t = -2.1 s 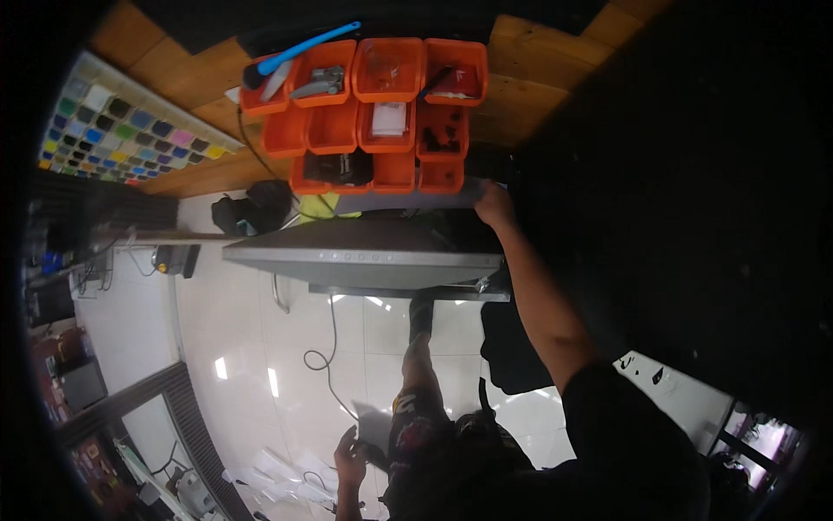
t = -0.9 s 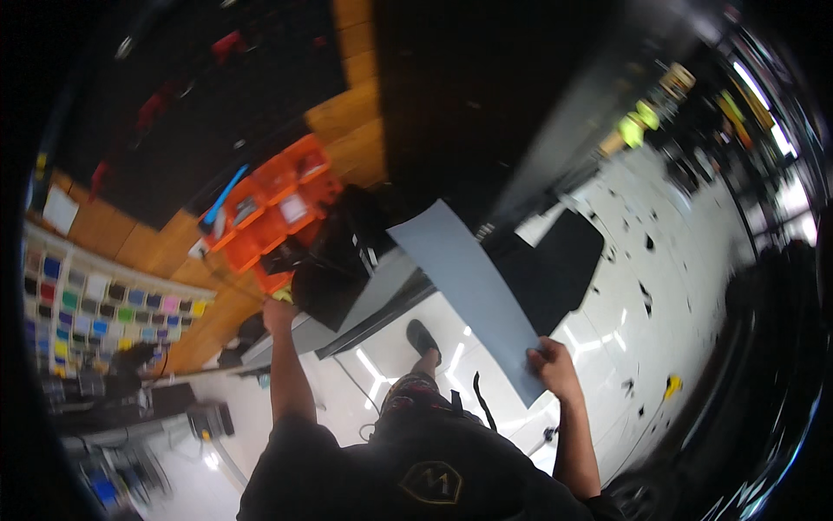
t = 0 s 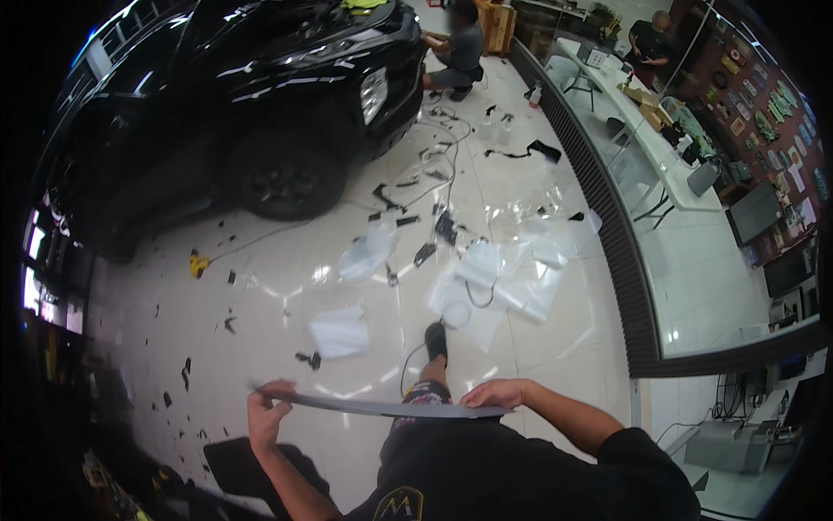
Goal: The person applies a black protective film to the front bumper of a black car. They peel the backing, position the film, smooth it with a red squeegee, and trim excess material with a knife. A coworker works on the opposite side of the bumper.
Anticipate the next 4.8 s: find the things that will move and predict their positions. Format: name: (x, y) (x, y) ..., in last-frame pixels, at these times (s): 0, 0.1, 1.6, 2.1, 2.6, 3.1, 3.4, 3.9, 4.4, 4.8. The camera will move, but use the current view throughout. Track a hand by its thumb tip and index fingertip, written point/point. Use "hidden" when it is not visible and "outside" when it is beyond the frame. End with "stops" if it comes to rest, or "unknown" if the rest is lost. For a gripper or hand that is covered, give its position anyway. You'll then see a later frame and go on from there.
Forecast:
black vinyl film strip with grey backing: (384, 408) (388, 367) (435, 28) (403, 42) (401, 37) (404, 38) (405, 41) (420, 47) (403, 33) (400, 37)
left hand: (293, 405)/(289, 383) (306, 354)/(305, 345) (411, 44)/(408, 46) (396, 57)/(390, 61) (395, 51)/(395, 57) (394, 53)/(394, 59) (393, 58)/(391, 62) (430, 63)/(424, 66) (400, 49)/(396, 51) (394, 52)/(393, 55)
right hand: (469, 402)/(459, 410) (481, 366)/(468, 376) (467, 16)/(465, 17) (412, 28)/(415, 26) (413, 24)/(417, 22) (411, 25)/(416, 24) (412, 26)/(417, 28) (422, 32)/(425, 31) (416, 17)/(418, 16) (411, 24)/(414, 24)

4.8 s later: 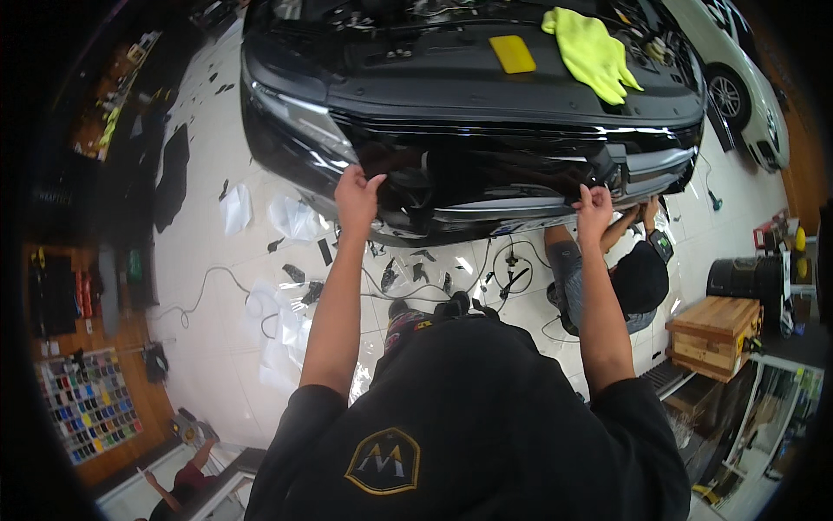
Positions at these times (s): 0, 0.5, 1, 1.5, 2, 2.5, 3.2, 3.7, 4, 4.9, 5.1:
black vinyl film strip with grey backing: (479, 169) (478, 168) (468, 196) (471, 224) (456, 240) (472, 175) (484, 173) (470, 312) (447, 321) (360, 392) (390, 404)
left hand: (382, 176)/(363, 178) (375, 180)/(357, 186) (364, 207)/(357, 198) (362, 233)/(357, 225) (360, 268)/(356, 256) (375, 196)/(367, 188) (373, 187)/(360, 188) (364, 259)/(349, 231) (423, 313)/(442, 284) (369, 364)/(399, 365) (401, 379)/(426, 369)
right hand: (584, 186)/(587, 193) (578, 180)/(583, 196) (570, 191)/(574, 197) (568, 222)/(572, 217) (548, 243)/(554, 244) (575, 183)/(587, 187) (580, 188)/(589, 193) (548, 327)/(551, 322) (453, 337)/(459, 332) (334, 409)/(380, 379) (360, 421)/(415, 393)

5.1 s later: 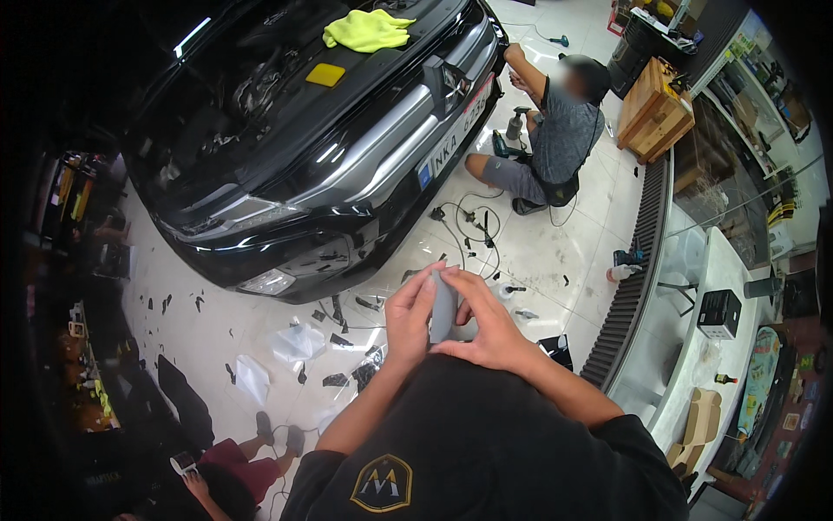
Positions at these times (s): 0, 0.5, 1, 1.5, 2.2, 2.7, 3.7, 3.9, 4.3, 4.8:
black vinyl film strip with grey backing: (442, 310) (495, 287) (494, 295) (503, 283) (510, 282) (507, 279) (510, 277) (509, 278) (515, 280) (531, 273)
left hand: (428, 280)/(442, 264) (475, 265)/(476, 256) (457, 280)/(470, 280) (473, 255)/(491, 258) (475, 251)/(498, 256) (472, 255)/(490, 254) (481, 253)/(491, 253) (480, 255)/(490, 255) (484, 255)/(494, 258) (515, 254)/(510, 240)
right hand: (439, 352)/(446, 275) (497, 327)/(494, 256) (500, 332)/(480, 274) (513, 318)/(491, 255) (522, 316)/(499, 256) (518, 316)/(495, 257) (522, 315)/(498, 252) (523, 315)/(499, 253) (523, 318)/(504, 253) (539, 319)/(520, 245)

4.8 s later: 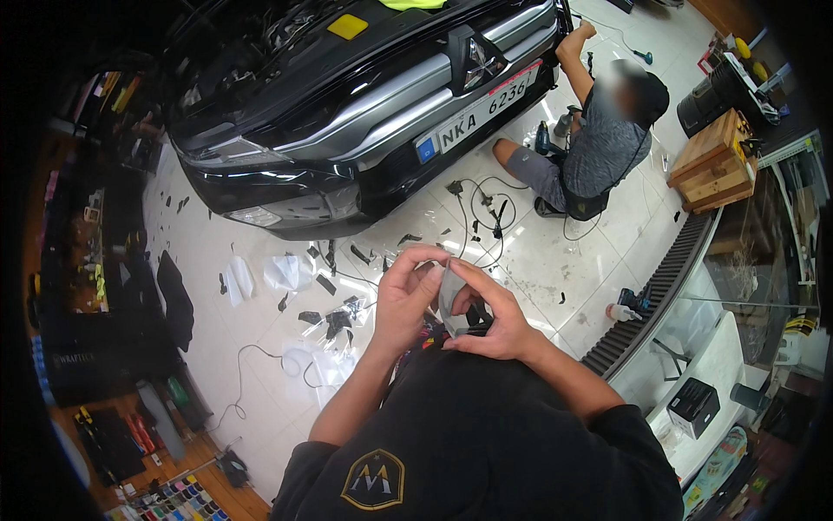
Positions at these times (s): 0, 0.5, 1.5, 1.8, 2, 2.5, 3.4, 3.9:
black vinyl film strip with grey backing: (454, 300) (457, 325) (511, 268) (422, 270) (430, 306) (358, 348) (250, 371) (240, 375)
left hand: (439, 273)/(443, 255) (445, 279)/(451, 263) (379, 316)/(376, 307) (388, 279)/(383, 267) (424, 281)/(418, 264) (341, 277)/(344, 256) (252, 317)/(243, 305) (240, 320)/(234, 309)
right hand: (448, 350)/(455, 264) (447, 356)/(449, 267) (647, 216)/(638, 207) (508, 252)/(529, 211) (421, 317)/(417, 266) (369, 314)/(366, 302) (250, 317)/(241, 316) (231, 325)/(226, 325)

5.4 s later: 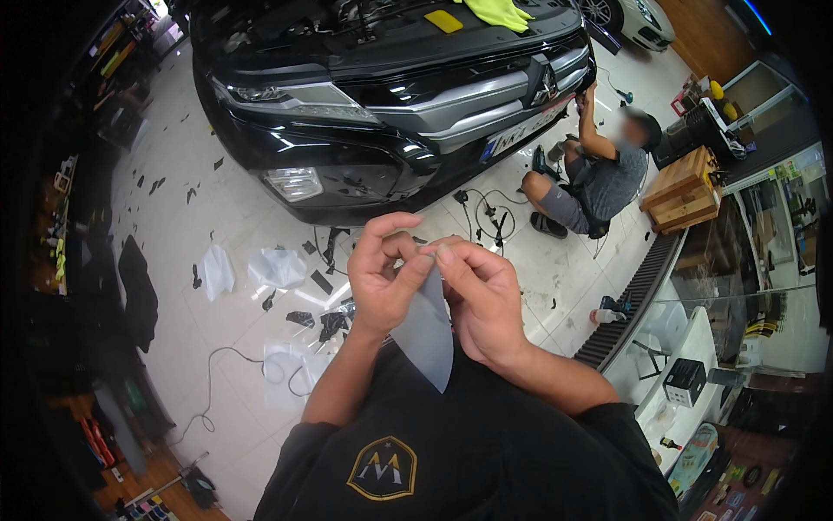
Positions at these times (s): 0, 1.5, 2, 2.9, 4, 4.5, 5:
black vinyl film strip with grey backing: (427, 328) (432, 284) (441, 303) (413, 272) (494, 138) (466, 119) (472, 144)
left hand: (431, 259)/(414, 219) (414, 276)/(416, 269) (426, 300)/(426, 290) (304, 252)/(307, 245) (410, 154)/(395, 161) (401, 133)/(389, 139) (398, 146)/(385, 143)
right hand: (446, 256)/(424, 262) (436, 276)/(450, 273) (440, 281)/(451, 259) (549, 291)/(554, 282) (602, 131)/(602, 132) (551, 106)/(556, 106) (563, 142)/(565, 142)

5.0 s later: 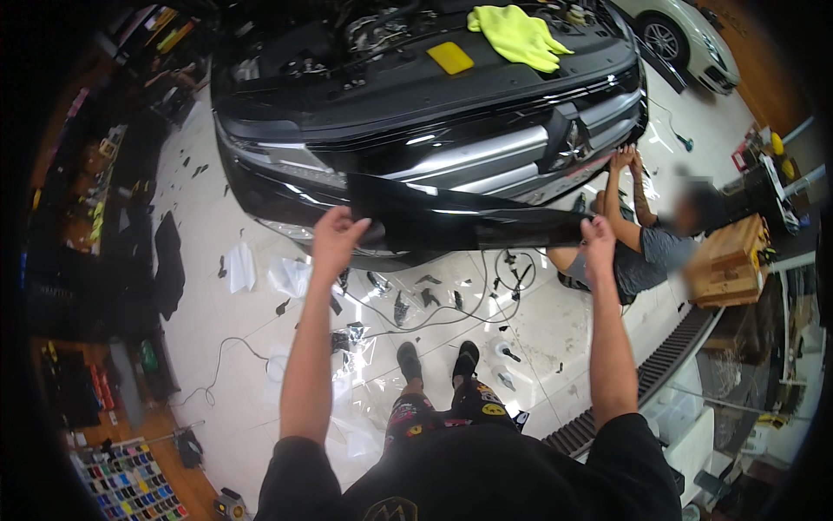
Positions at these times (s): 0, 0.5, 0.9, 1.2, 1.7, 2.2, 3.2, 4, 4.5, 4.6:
black vinyl film strip with grey backing: (462, 221) (459, 163) (453, 166) (448, 173) (451, 170) (459, 163) (463, 211) (409, 387) (435, 338) (437, 331)
left hand: (371, 222)/(361, 214) (372, 194)/(360, 202) (366, 193)/(348, 199) (358, 196)/(341, 204) (359, 198)/(343, 206) (366, 196)/(353, 204) (370, 222)/(361, 220) (349, 375)/(349, 367) (378, 310)/(381, 303) (380, 305)/(382, 295)
right hand: (584, 221)/(588, 221) (568, 149)/(575, 144) (556, 152)/(564, 147) (547, 150)/(560, 147) (548, 147)/(571, 150) (555, 143)/(574, 153) (591, 191)/(585, 188) (490, 387)/(493, 396) (489, 358)/(491, 351) (483, 361)/(485, 354)

